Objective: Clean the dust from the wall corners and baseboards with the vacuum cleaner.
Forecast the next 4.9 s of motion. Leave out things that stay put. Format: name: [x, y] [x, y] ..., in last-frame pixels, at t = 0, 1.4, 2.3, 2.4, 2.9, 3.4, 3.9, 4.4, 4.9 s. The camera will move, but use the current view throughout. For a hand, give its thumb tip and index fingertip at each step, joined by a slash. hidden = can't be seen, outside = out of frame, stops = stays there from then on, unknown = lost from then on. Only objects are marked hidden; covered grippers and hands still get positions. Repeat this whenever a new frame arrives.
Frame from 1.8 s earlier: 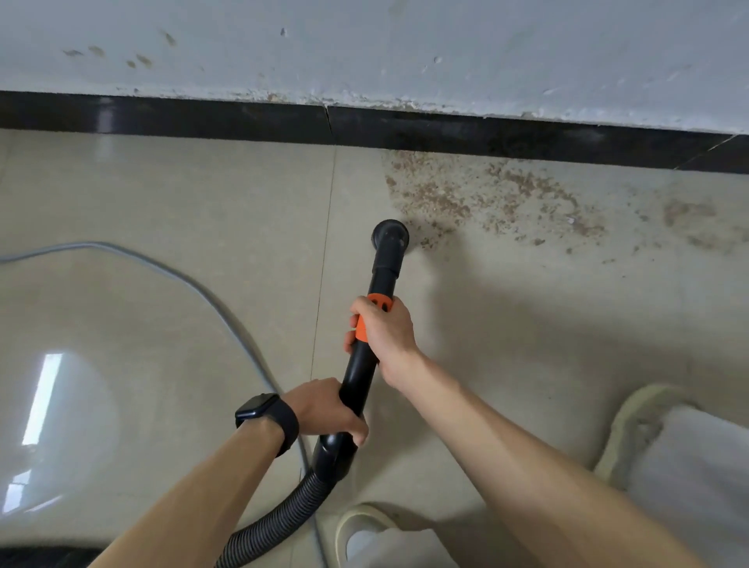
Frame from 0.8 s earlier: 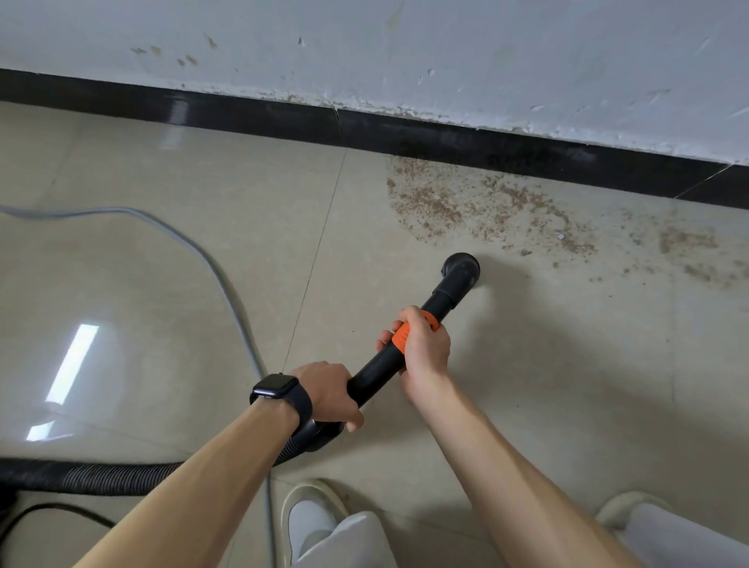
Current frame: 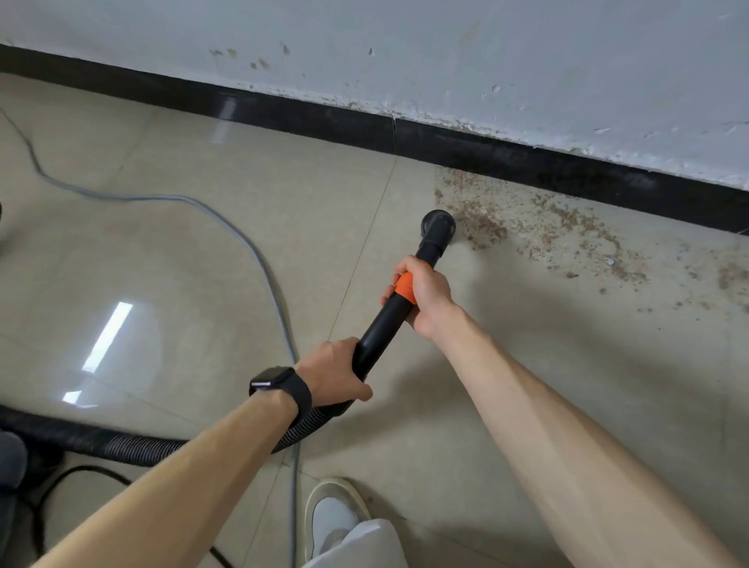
black vacuum hose wand with orange collar and brush nozzle: [394, 312] [428, 236] [410, 258] [401, 280] [437, 330] [425, 307] [433, 278] [437, 249] [423, 229]
left hand: [370, 390]/[361, 368] [392, 309]/[394, 298] [377, 344]/[369, 336] [370, 364]/[362, 358] [381, 397]/[381, 391] [381, 382]/[381, 372] [389, 349]/[386, 341] [395, 320]/[389, 313] [388, 305]/[383, 297]
right hand: [393, 276]/[398, 276] [405, 245]/[418, 239] [382, 258]/[401, 259] [376, 284]/[392, 281] [408, 334]/[421, 329] [398, 314]/[412, 308] [407, 287]/[416, 282] [411, 263]/[417, 256] [399, 243]/[403, 237]

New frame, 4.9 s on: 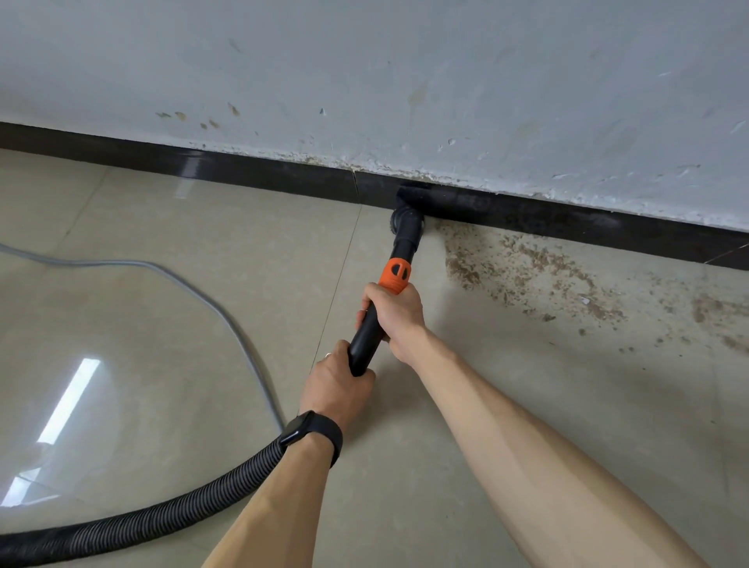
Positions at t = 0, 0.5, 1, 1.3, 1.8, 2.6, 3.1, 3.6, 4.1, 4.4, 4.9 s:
black vacuum hose wand with orange collar and brush nozzle: [391, 285] [415, 376] [467, 388] [442, 373] [433, 344] [417, 297] [404, 304] [485, 395] [515, 432] [488, 384] [458, 343]
left hand: [361, 369]/[354, 360] [369, 461]/[357, 446] [401, 460]/[395, 448] [389, 456]/[381, 445] [388, 428]/[380, 417] [383, 381]/[373, 372] [370, 392]/[363, 383] [410, 452]/[405, 437] [428, 478]/[423, 464] [418, 452]/[410, 440] [405, 421]/[397, 411]
right hand: [366, 302]/[371, 294] [387, 387]/[397, 379] [436, 390]/[448, 384] [412, 382]/[424, 373] [403, 357]/[413, 347] [391, 313]/[398, 305] [377, 324]/[383, 315] [451, 396]/[461, 400] [477, 427]/[487, 427] [454, 393]/[464, 392] [430, 357]/[437, 354]

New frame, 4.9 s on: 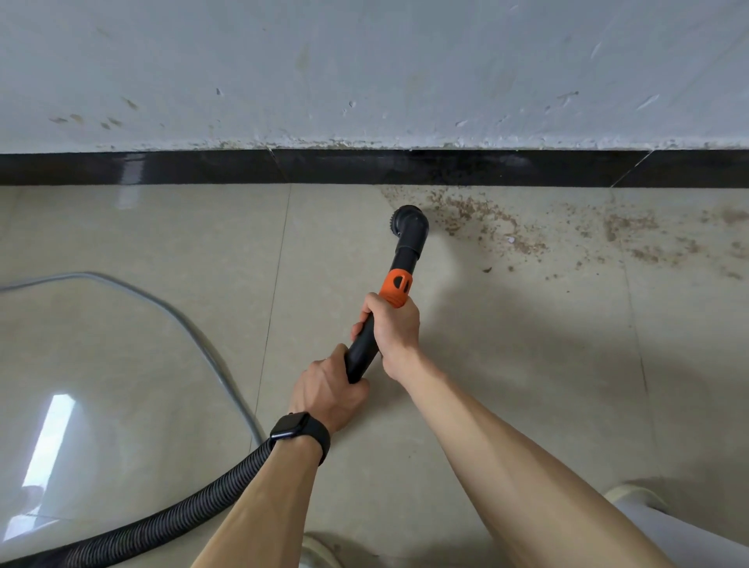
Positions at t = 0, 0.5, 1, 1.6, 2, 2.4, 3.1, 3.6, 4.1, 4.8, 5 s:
black vacuum hose wand with orange collar and brush nozzle: [392, 296] [376, 271] [350, 256] [416, 331] [486, 363] [453, 344] [426, 311] [405, 293] [384, 281] [347, 259] [332, 256]
left hand: [355, 377]/[346, 370] [343, 350]/[334, 341] [329, 342]/[322, 332] [342, 389]/[340, 378] [403, 411]/[402, 400] [379, 403]/[377, 391] [369, 382]/[365, 372] [360, 368]/[357, 359] [349, 355]/[344, 348] [321, 339]/[318, 332] [319, 343]/[312, 337]
right hand: [367, 314]/[373, 309] [351, 289]/[357, 284] [326, 276]/[330, 270] [379, 329]/[388, 331] [448, 361]/[457, 361] [418, 349]/[426, 346] [394, 322]/[397, 320] [377, 308]/[382, 305] [359, 296]/[365, 292] [322, 276]/[328, 270] [310, 276]/[315, 269]

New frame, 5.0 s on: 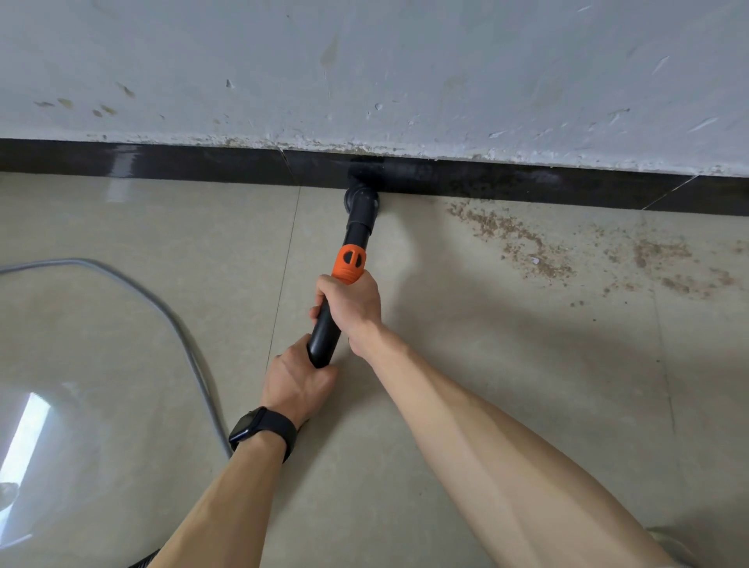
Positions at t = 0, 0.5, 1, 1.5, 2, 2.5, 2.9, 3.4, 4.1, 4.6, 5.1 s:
black vacuum hose wand with orange collar and brush nozzle: [346, 273] [462, 348] [522, 396] [488, 357] [467, 330] [443, 306] [420, 285] [386, 277] [415, 313] [614, 454] [536, 415]
left hand: [327, 368]/[321, 362] [378, 412]/[380, 404] [424, 443]/[426, 433] [405, 422]/[405, 412] [399, 404]/[398, 394] [387, 384]/[384, 374] [370, 368]/[371, 358] [346, 364]/[345, 353] [356, 392]/[355, 381] [491, 477]/[495, 467] [429, 448]/[429, 440]
right hand: [321, 294]/[327, 286] [425, 349]/[437, 346] [481, 392]/[493, 390] [450, 362]/[458, 360] [432, 341]/[437, 343] [412, 321]/[421, 320] [391, 304]/[400, 302] [358, 294]/[365, 289] [383, 325]/[387, 324] [567, 434]/[580, 437] [494, 403]/[506, 406]

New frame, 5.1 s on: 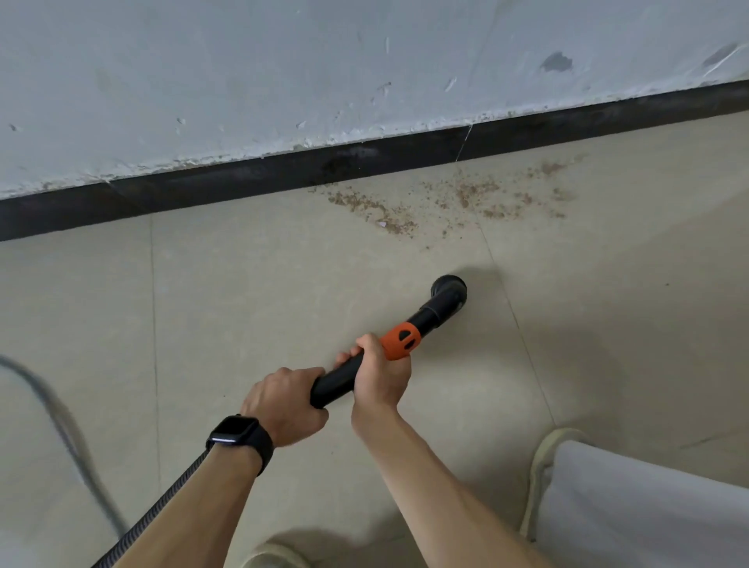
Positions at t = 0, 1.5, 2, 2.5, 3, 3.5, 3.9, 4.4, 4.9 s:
black vacuum hose wand with orange collar and brush nozzle: [394, 345] [358, 290] [346, 280] [331, 269] [314, 259] [289, 260] [281, 272] [434, 320] [411, 304]
left hand: [316, 405]/[313, 398] [312, 369]/[309, 361] [305, 359]/[301, 350] [295, 350]/[291, 341] [284, 340]/[280, 332] [267, 347]/[264, 338] [262, 363]/[258, 352] [354, 376]/[355, 369] [346, 369]/[344, 361]
right hand: [358, 347]/[366, 346] [327, 305]/[332, 305] [317, 297]/[322, 296] [303, 287]/[307, 285] [288, 279]/[292, 275] [266, 284]/[270, 281] [256, 291]/[259, 289] [411, 299]/[410, 315] [382, 298]/[385, 304]

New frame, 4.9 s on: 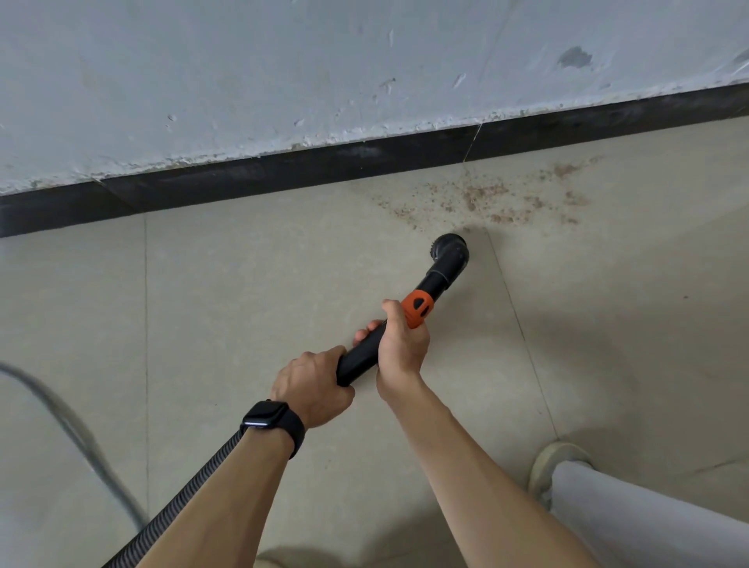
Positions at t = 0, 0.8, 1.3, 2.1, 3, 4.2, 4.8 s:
black vacuum hose wand with orange collar and brush nozzle: [411, 315] [377, 286] [358, 269] [296, 270] [512, 326] [443, 296] [408, 280]
left hand: [341, 382]/[339, 373] [322, 365]/[321, 356] [312, 350]/[309, 342] [268, 363]/[268, 351] [419, 387]/[419, 368] [374, 369]/[362, 358] [353, 360]/[339, 353]
right hand: [381, 308]/[384, 314] [347, 288]/[353, 294] [327, 275]/[334, 280] [261, 275]/[271, 282] [484, 308]/[489, 316] [414, 296]/[420, 296] [381, 283]/[387, 284]

